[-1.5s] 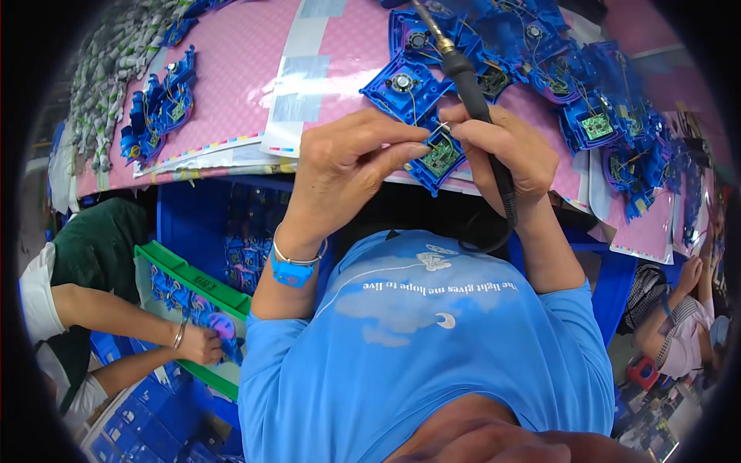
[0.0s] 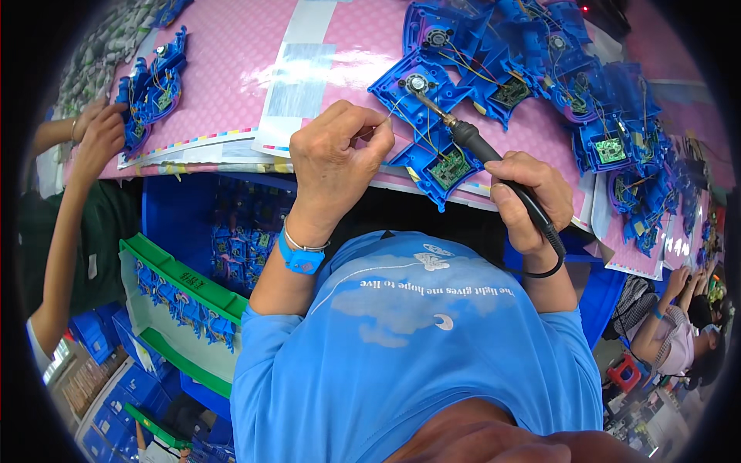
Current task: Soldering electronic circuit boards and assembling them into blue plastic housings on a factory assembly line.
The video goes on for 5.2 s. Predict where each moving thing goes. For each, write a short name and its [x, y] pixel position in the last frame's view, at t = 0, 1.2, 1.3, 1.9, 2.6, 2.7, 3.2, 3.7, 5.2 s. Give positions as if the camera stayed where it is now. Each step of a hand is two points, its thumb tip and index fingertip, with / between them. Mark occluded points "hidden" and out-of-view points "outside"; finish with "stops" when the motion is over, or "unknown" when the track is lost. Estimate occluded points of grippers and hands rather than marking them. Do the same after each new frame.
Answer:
black soldering iron: [484, 150] [473, 136] [473, 136] [473, 136] [475, 136] [476, 135] [477, 135] [476, 136] [492, 140]
thin solder wire: [387, 118] [379, 112] [378, 112] [371, 112] [404, 136] [404, 136] [400, 131] [396, 132] [419, 129]
right hand: [497, 190]/[495, 165] [491, 168]/[483, 147] [490, 168]/[482, 147] [490, 168]/[484, 151] [492, 168]/[488, 149] [493, 169]/[488, 149] [495, 167]/[489, 147] [493, 169]/[489, 149] [508, 177]/[505, 158]

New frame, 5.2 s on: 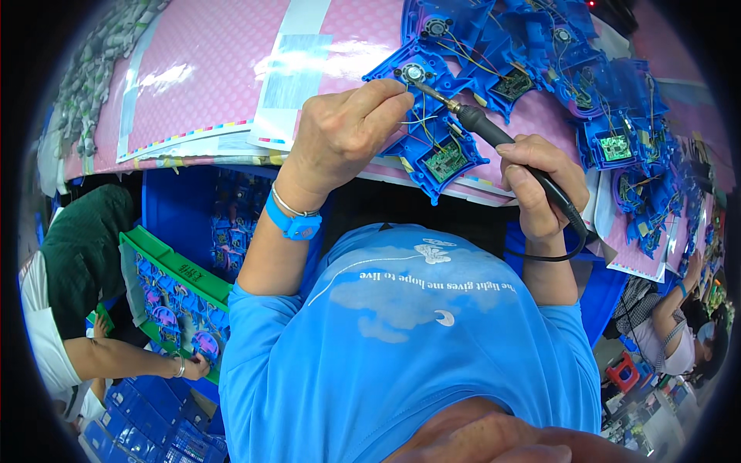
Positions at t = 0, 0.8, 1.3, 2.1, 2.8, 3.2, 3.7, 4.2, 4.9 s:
black soldering iron: [492, 133] [497, 136] [515, 138] [577, 133] [563, 105] [544, 106] [591, 131] [532, 76] [477, 101]
thin solder wire: [417, 120] [414, 118] hidden hidden hidden hidden [417, 12] [389, 18] [361, 120]
blue housing with circuit board and speaker: [426, 119] [426, 119] [427, 120] [430, 91] [185, 103] [146, 111] stops
blue housing with circuit board and speaker: [472, 54] [472, 54] [472, 54] [472, 54] [472, 54] [472, 54] [466, 54] [439, 92] [403, 120]
left hand: [401, 114]/[408, 100] [399, 115]/[408, 100] [395, 130]/[398, 114] [407, 119]/[423, 107] [160, 116]/[168, 100] [212, 137]/[212, 124] [401, 24]/[420, 3] [387, 37]/[395, 28] [369, 132]/[368, 105]
right hand: [508, 172]/[505, 152] [516, 176]/[513, 152] [535, 174]/[535, 153] [605, 186]/[603, 164] [610, 166]/[601, 140] [576, 145]/[568, 124] [600, 175]/[599, 148] [505, 111]/[508, 88] [453, 132]/[455, 122]

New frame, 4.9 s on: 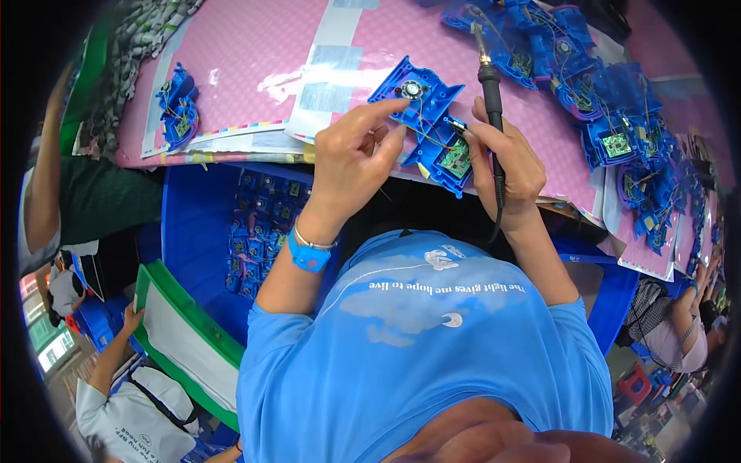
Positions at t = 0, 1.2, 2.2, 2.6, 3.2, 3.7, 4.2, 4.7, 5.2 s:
black soldering iron: [493, 106] [478, 148] [467, 141] [462, 139] [465, 139] [466, 139] [472, 136] [468, 136] [465, 135]
thin solder wire: [391, 123] [390, 116] [382, 113] [380, 112] [375, 156] [389, 170] [382, 178] [393, 154] [388, 163]
left hand: [398, 134]/[398, 109] [378, 127]/[373, 103] [368, 125]/[360, 99] [371, 122]/[361, 96] [375, 158]/[377, 139] [385, 152]/[389, 141] [388, 152]/[389, 142] [386, 139]/[390, 129] [387, 131]/[390, 119]
right hand: [473, 135]/[475, 124] [501, 191]/[489, 170] [491, 182]/[480, 162] [484, 181]/[474, 160] [490, 178]/[479, 159] [493, 176]/[479, 155] [501, 177]/[487, 153] [499, 176]/[484, 153] [493, 172]/[480, 151]

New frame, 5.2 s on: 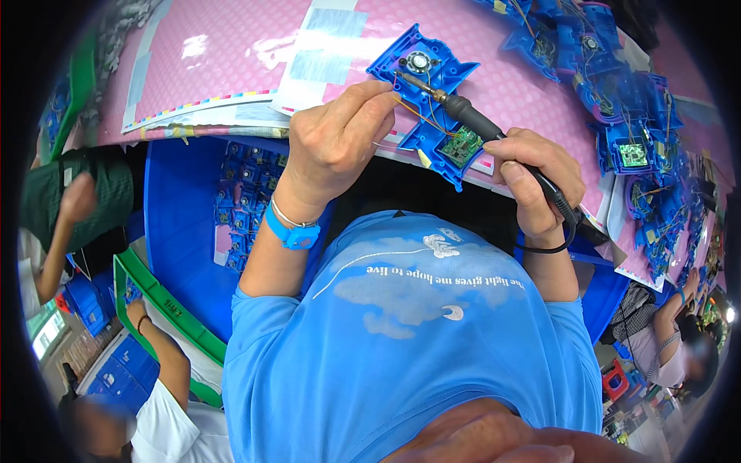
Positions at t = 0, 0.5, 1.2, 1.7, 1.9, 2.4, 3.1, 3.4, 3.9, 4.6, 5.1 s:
black soldering iron: [479, 123] [479, 124] [494, 131] [507, 136] [505, 135] [498, 128] [509, 131] [514, 131] [558, 129] [612, 137] [618, 150]
thin solder wire: [387, 144] [385, 142] [385, 140] [404, 150] [405, 145] [408, 134] [411, 130] [412, 126] [399, 164] hidden hidden
blue housing with circuit board and speaker: [433, 105] [433, 105] [433, 105] [433, 105] [433, 105] [433, 105] [433, 105] [433, 105] [437, 105] [238, 22] [238, 22]
blue housing with circuit board and speaker: [518, 28] [518, 28] [518, 28] [518, 28] [518, 28] [518, 28] [518, 28] [518, 28] [518, 28] [518, 28] [502, 41]
left hand: [387, 107]/[393, 96] [387, 106]/[392, 94] [387, 105]/[391, 94] [391, 122]/[407, 110] [405, 109]/[414, 96] [408, 108]/[415, 88] [404, 103]/[413, 87] [404, 102]/[413, 89] [400, 145]/[426, 122] [412, 31]/[462, 19] [442, 43]/[455, 42]
right hand: [507, 169]/[494, 143] [506, 171]/[493, 144] [521, 183]/[509, 154] [535, 190]/[523, 158] [533, 188]/[520, 157] [525, 179]/[512, 153] [535, 184]/[523, 155] [540, 186]/[527, 154] [577, 183]/[568, 148] [617, 183]/[615, 153] [620, 193]/[620, 166]

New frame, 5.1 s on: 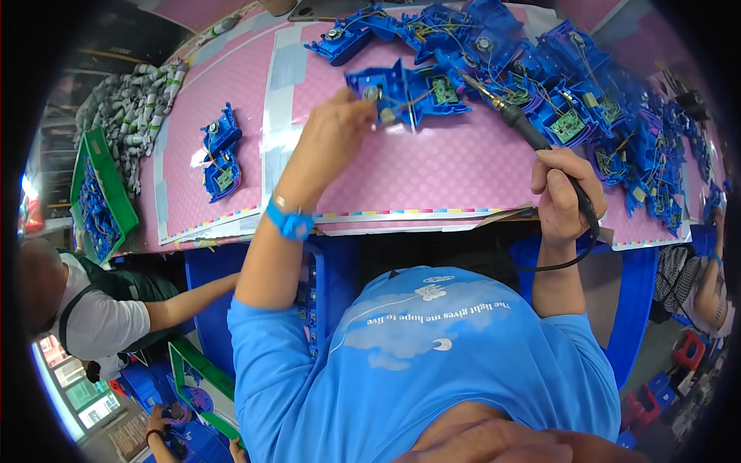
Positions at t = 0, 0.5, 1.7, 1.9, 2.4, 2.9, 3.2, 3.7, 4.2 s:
black soldering iron: [531, 135] [419, 137] [411, 160] [406, 165] [412, 153] [417, 182] [413, 198] stops
thin solder wire: hidden [342, 210] [329, 190] [338, 197] [360, 214] [347, 194] [339, 182] stops
blue housing with circuit board and speaker: [408, 95] [365, 162] [371, 188] stops
left hand: [362, 124]/[371, 118] [339, 214]/[337, 187] [337, 206]/[335, 186] [341, 200]/[338, 177] [348, 200]/[345, 192] [329, 201]/[323, 179] [333, 196]/[319, 176] stops
right hand: [554, 176]/[541, 149] [434, 183]/[418, 164] [412, 253]/[409, 202] [405, 260]/[402, 209] [406, 244]/[401, 195] [444, 229]/[432, 205] [451, 240]/[436, 220] [445, 235]/[432, 216] [446, 233]/[432, 216]

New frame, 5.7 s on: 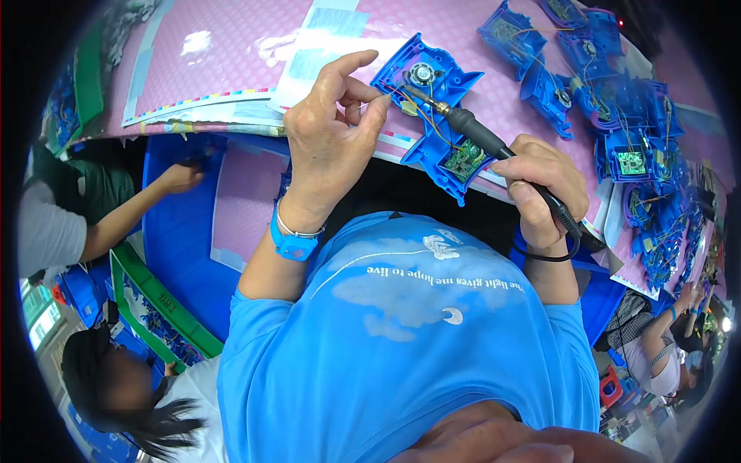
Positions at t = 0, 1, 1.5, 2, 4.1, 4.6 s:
black soldering iron: [482, 137] [521, 141] [521, 141] [490, 139] [503, 141] [510, 145]
thin solder wire: [395, 90] [398, 129] [401, 127] [381, 153] [406, 151] [408, 150]
left hand: [384, 100]/[374, 58] [398, 101]/[399, 96] [398, 98]/[405, 91] [388, 115]/[391, 108] [412, 118]/[415, 104] [409, 113]/[416, 101]
right hand: [512, 189]/[503, 164] [546, 204]/[541, 175] [552, 206]/[541, 172] [523, 193]/[514, 168] [531, 194]/[525, 172] [536, 205]/[532, 178]

